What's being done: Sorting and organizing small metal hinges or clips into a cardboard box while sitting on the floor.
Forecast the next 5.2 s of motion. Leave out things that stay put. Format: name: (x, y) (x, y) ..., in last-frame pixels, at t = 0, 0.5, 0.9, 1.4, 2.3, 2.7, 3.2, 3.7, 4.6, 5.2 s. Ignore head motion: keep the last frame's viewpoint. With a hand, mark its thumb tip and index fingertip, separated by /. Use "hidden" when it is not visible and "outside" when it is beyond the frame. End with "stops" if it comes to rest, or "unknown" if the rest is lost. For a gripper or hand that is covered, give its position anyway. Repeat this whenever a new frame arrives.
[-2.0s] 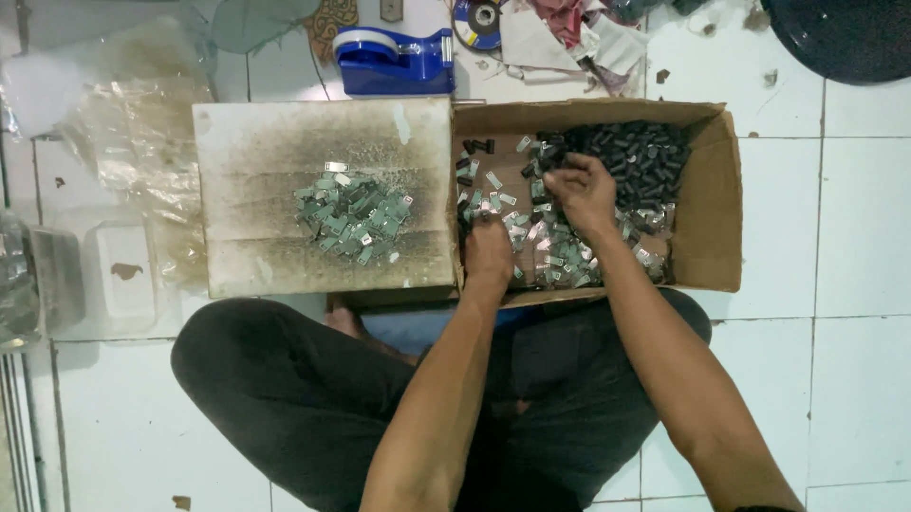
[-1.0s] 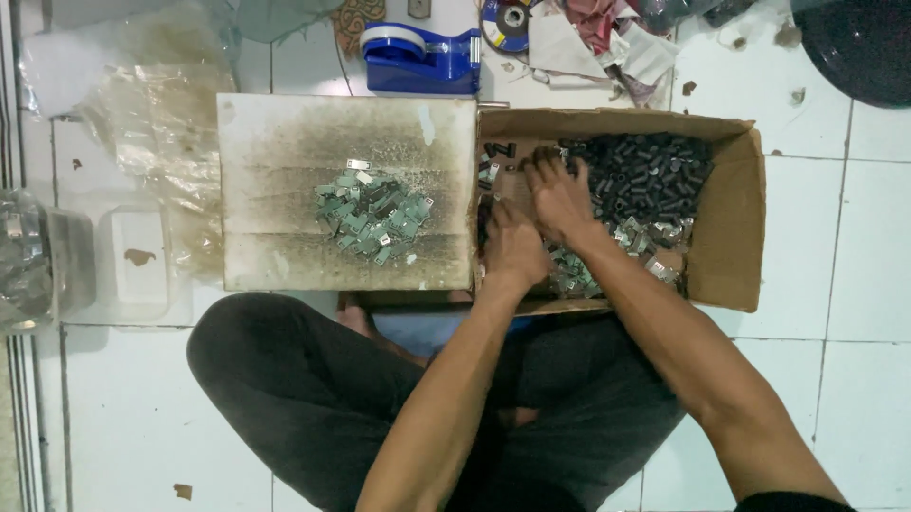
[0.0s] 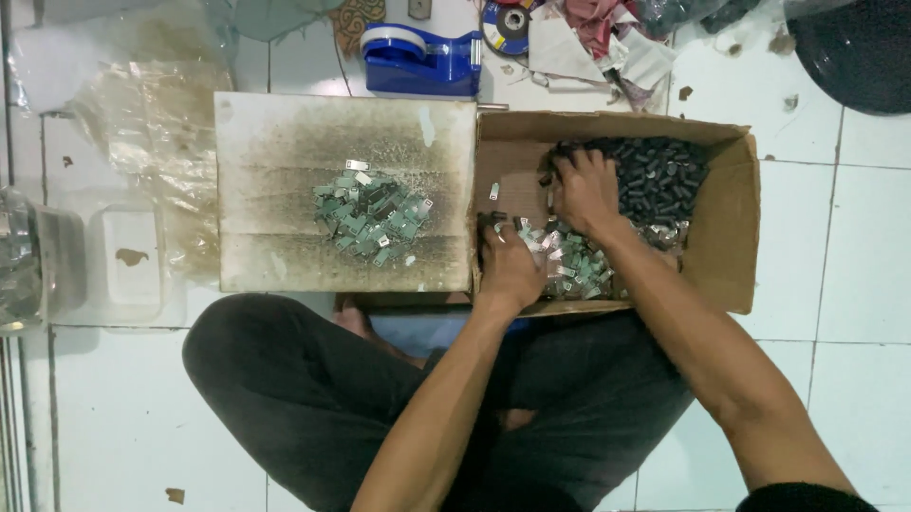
left hand: (542, 262)/(505, 230) (532, 247)/(508, 188) (526, 252)/(505, 197) (526, 263)/(507, 204) (529, 235)/(522, 235) (534, 257)/(524, 246) (549, 216)/(547, 214) (544, 217)/(549, 204) (514, 221)/(520, 227) (517, 229)/(524, 233)
right hand: (556, 183)/(558, 162) (555, 191)/(548, 173) (560, 230)/(546, 205) (567, 183)/(565, 160) (552, 247)/(552, 215) (566, 237)/(574, 231) (578, 217)/(575, 214) (572, 209)/(572, 205) (560, 244)/(573, 238) (554, 251)/(552, 231)

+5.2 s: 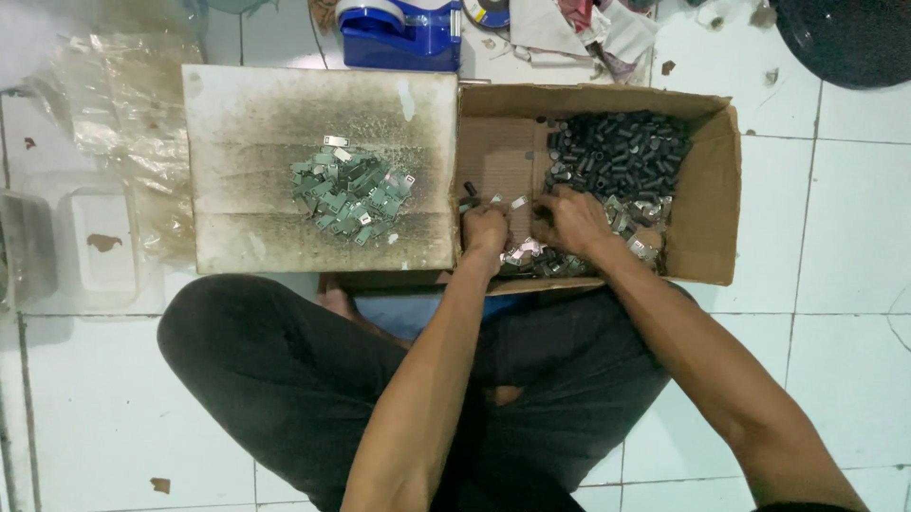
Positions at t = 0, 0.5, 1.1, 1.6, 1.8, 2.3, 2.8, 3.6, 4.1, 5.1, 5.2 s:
handful of small metal clips: (530, 256) (530, 256) (531, 252) (519, 237) (522, 231) (521, 226) (522, 223) (501, 190) stops
left hand: (503, 208)/(510, 212) (499, 213)/(506, 216) (511, 239)/(505, 234) (515, 204)/(521, 209) (508, 190)/(529, 199) (512, 192)/(539, 203) (517, 189)/(543, 202) (492, 153)/(519, 168) (499, 154)/(522, 170) (493, 150)/(525, 164) (492, 149)/(523, 164)
right hand: (540, 231)/(539, 210) (553, 224)/(559, 215) (565, 253)/(566, 250) (564, 246)/(562, 232) (550, 229)/(546, 221) (568, 201)/(558, 198) (568, 206)/(560, 170) (509, 262)/(514, 235) (521, 241)/(528, 226) (515, 267)/(514, 256) (528, 251)/(532, 237)

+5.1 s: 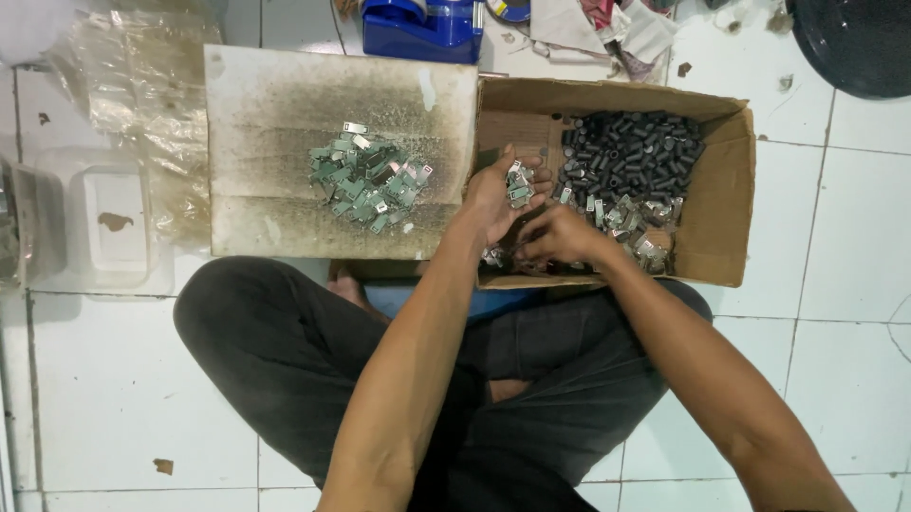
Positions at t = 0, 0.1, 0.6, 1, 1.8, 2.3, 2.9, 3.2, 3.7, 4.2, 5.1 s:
right hand: (522, 263)/(522, 252) (536, 247)/(541, 233) (558, 188)/(551, 165) (557, 189)/(554, 175) (583, 157)/(578, 149) (530, 187)/(532, 179) (567, 171)/(568, 154) (549, 193)/(566, 179) (556, 166)/(580, 130) (540, 189)/(542, 192) (530, 182)/(537, 174)

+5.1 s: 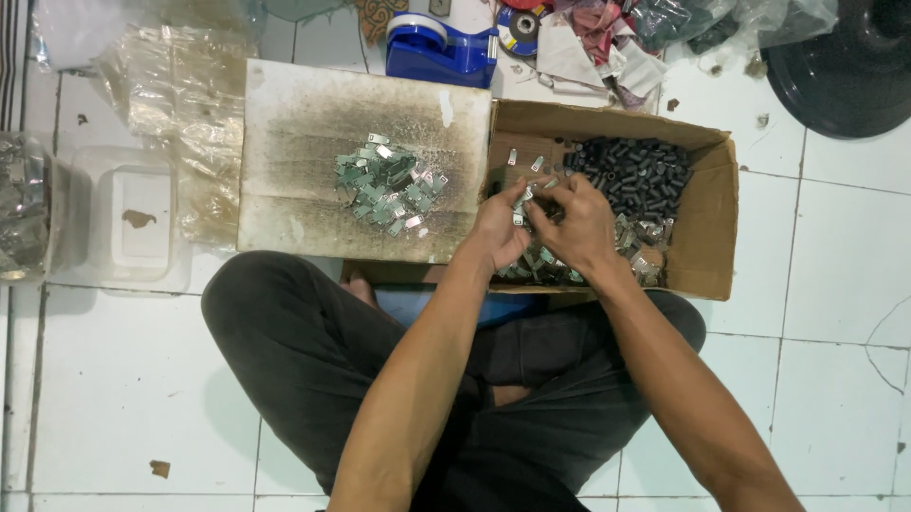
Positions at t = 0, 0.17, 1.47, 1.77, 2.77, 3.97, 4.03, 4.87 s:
handful of small metal clips: (522, 208) (522, 207) (476, 182) (401, 166) hidden hidden hidden hidden
pile of flat metal clips: (390, 186) (390, 186) (390, 186) (390, 186) (373, 166) (398, 166) (403, 167) (374, 176)
left hand: (520, 176)/(536, 184) (519, 171)/(533, 186) (460, 153)/(478, 156) (360, 123)/(399, 125) (322, 129)/(319, 114) (423, 200)/(366, 125) (429, 199)/(367, 125) (517, 261)/(516, 258)
right hand: (532, 205)/(538, 198) (533, 206)/(537, 204) (496, 170)/(483, 155) (433, 163)/(426, 126) (378, 150)/(387, 101) (418, 177)/(429, 175) (437, 180)/(449, 178) (551, 246)/(544, 210)

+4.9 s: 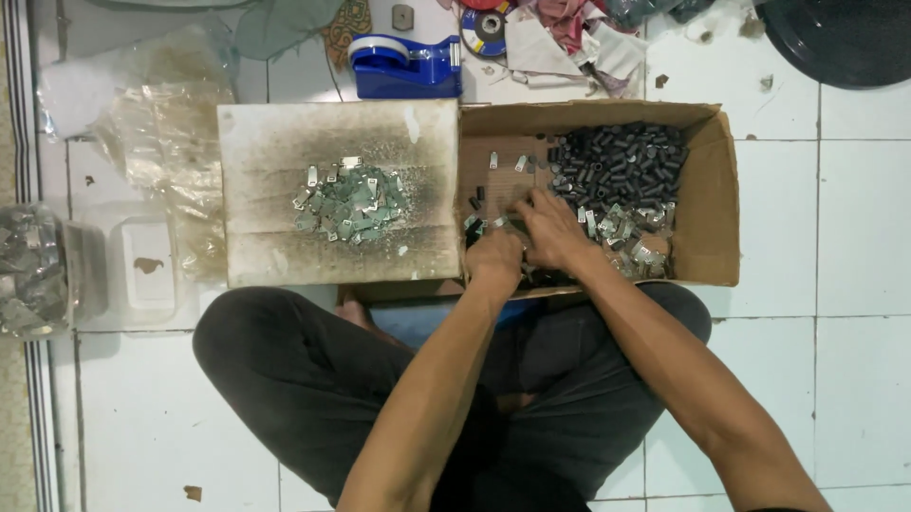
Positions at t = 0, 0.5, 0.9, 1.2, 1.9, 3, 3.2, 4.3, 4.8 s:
handful of small metal clips: hidden hidden (545, 266) (545, 266) (513, 262) (516, 268) (517, 266) (533, 233) (404, 193)
left hand: (501, 266)/(500, 263) (500, 260)/(496, 260) (499, 259)/(497, 265) (497, 265)/(500, 256) (498, 264)/(496, 264) (498, 275)/(499, 280) (506, 273)/(502, 277) (531, 219)/(522, 202) (348, 166)/(367, 167)
right hand: (531, 249)/(521, 212) (542, 272)/(548, 262) (579, 273)/(584, 266) (576, 259)/(580, 247) (522, 270)/(516, 253) (520, 280)/(523, 278) (521, 278)/(521, 269) (545, 199)/(538, 218) (451, 156)/(427, 172)

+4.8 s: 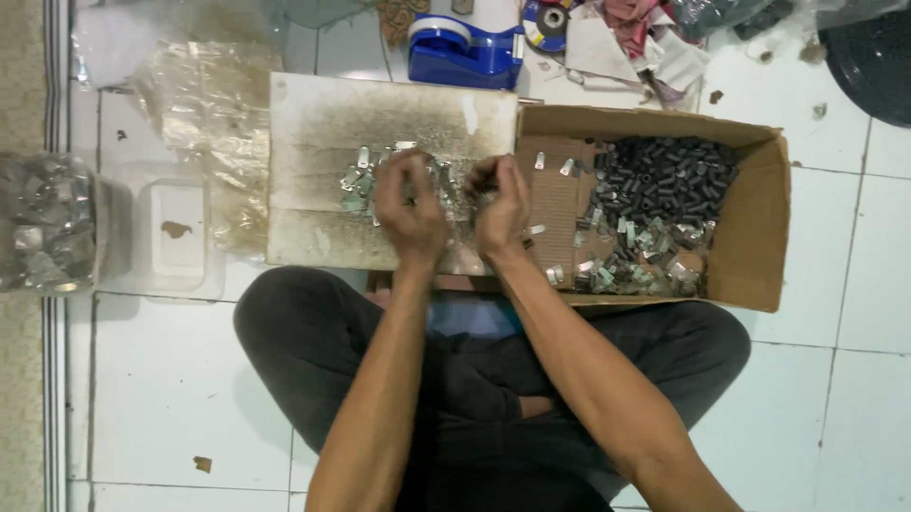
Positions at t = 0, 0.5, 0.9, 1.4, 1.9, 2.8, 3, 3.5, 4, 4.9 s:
left hand: (415, 158)/(431, 160) (353, 151)/(351, 135) (382, 158)/(349, 134) (617, 284)/(610, 274) (622, 274)/(627, 255) (633, 279)/(644, 246) (631, 283)/(640, 248) (635, 279)/(643, 248) (640, 277)/(646, 253) (643, 286)/(646, 251)
right hand: (509, 154)/(482, 167) (434, 191)/(442, 142) (408, 209)/(404, 169) (653, 262)/(680, 257) (650, 274)/(660, 229) (670, 261)/(696, 237) (667, 275)/(679, 244) (684, 276)/(690, 235) (674, 274)/(670, 244) (674, 264)/(702, 236)

